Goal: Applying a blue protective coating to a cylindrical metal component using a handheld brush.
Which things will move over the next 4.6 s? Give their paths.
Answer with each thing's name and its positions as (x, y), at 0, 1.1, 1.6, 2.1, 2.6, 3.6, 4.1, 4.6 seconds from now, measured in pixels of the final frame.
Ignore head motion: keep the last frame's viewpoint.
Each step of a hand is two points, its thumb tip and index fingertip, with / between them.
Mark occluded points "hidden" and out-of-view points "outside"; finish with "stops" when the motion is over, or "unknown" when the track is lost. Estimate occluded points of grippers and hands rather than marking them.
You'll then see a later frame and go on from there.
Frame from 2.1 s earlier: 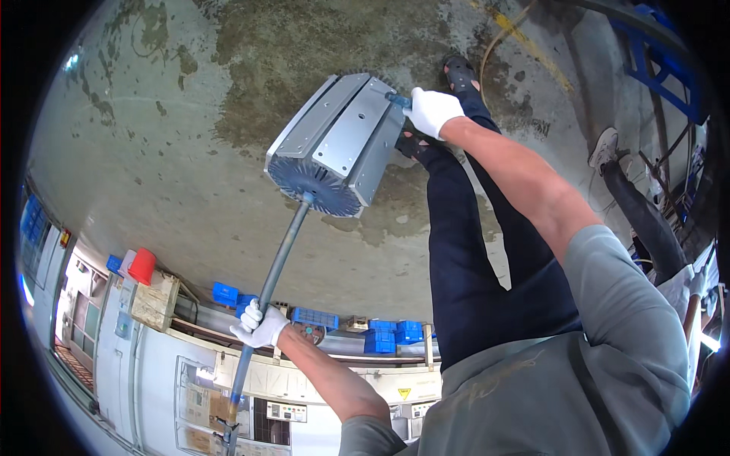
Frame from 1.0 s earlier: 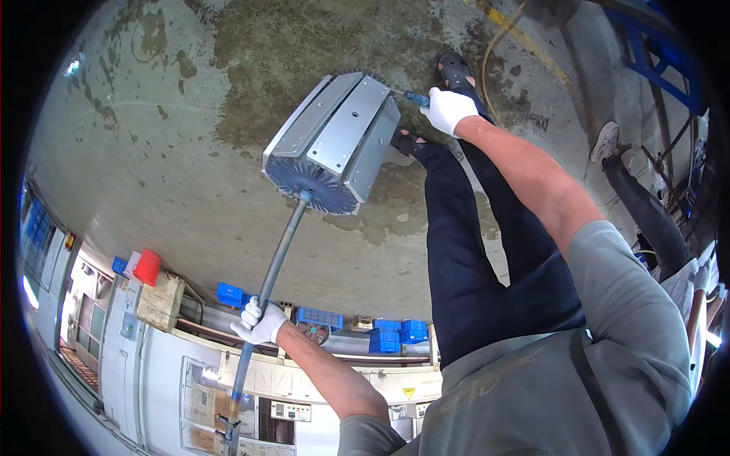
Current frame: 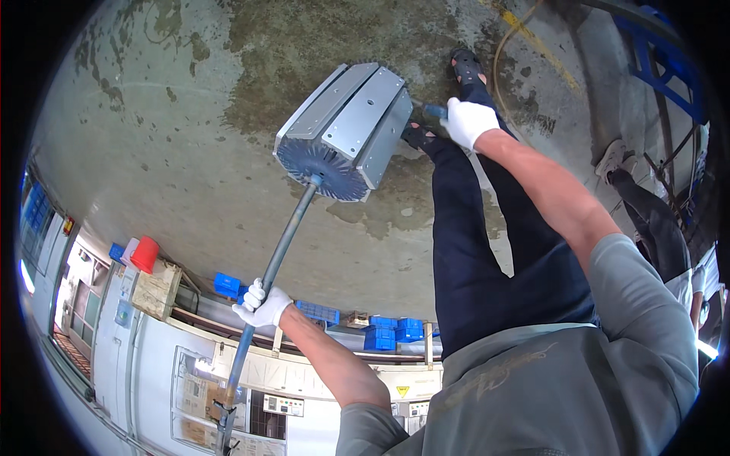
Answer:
cylindrical rack of metal plates on a long pole: (341, 136) (337, 139) (335, 131) (346, 151) (351, 157) stops
blue air blow gun with hose: (435, 111) (430, 100) (431, 145) (429, 174) (435, 149) (429, 148) (422, 158) (422, 132)
left hand: (232, 304)/(254, 312) (232, 320)/(251, 318) (199, 307)/(221, 310) (219, 314)/(246, 322) (245, 325)/(269, 331) stops
right hand: (435, 120)/(451, 115) (436, 111)/(449, 105) (434, 153)/(448, 141) (438, 181)/(446, 164) (448, 159)/(458, 149) (435, 155)/(445, 146) (424, 163)/(435, 151) (430, 137)/(442, 130)

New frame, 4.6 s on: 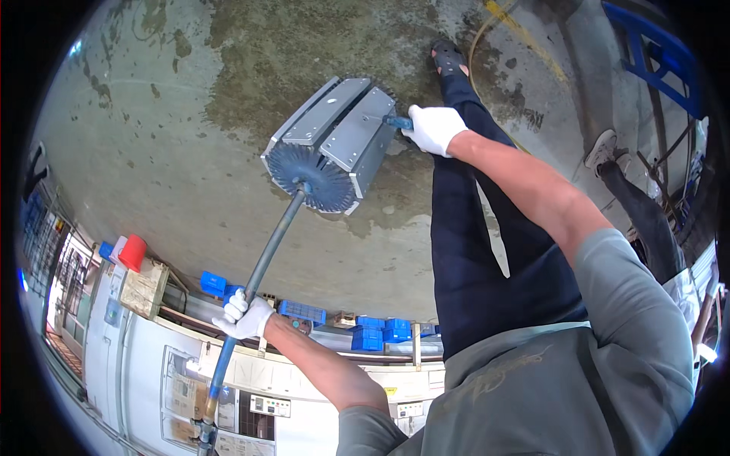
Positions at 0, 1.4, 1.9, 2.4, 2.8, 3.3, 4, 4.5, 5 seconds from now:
cylindrical rack of metal plates on a long pole: (327, 147) (329, 147) (329, 148) (327, 148) (327, 148) (316, 134) (292, 105) (281, 122) (282, 122)
blue air blow gun with hose: (399, 122) (415, 153) (418, 111) (400, 144) (366, 130) (414, 83) (389, 131) (373, 121) (384, 75)
left hand: (212, 316)/(236, 325) (213, 315)/(235, 322) (214, 319)/(237, 329) (216, 318)/(240, 324) (226, 320)/(245, 319) (188, 298)/(222, 312) (177, 299)/(201, 309) (177, 305)/(197, 315) (171, 296)/(189, 307)
right hand: (408, 127)/(421, 121) (427, 158)/(435, 151) (428, 120)/(438, 114) (402, 153)/(416, 138) (373, 143)/(390, 127) (419, 98)/(437, 91) (397, 131)/(413, 118) (392, 120)/(396, 110) (388, 86)/(403, 80)

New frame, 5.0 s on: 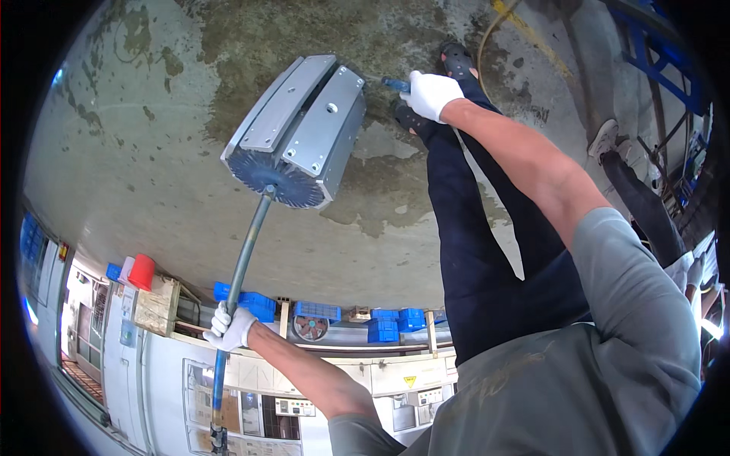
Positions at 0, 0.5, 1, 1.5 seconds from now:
blue air blow gun with hose: (397, 84) (376, 78) (368, 148) (390, 114)
right hand: (402, 96)/(416, 89) (384, 89)/(398, 81) (375, 156)/(387, 140) (400, 119)/(413, 111)

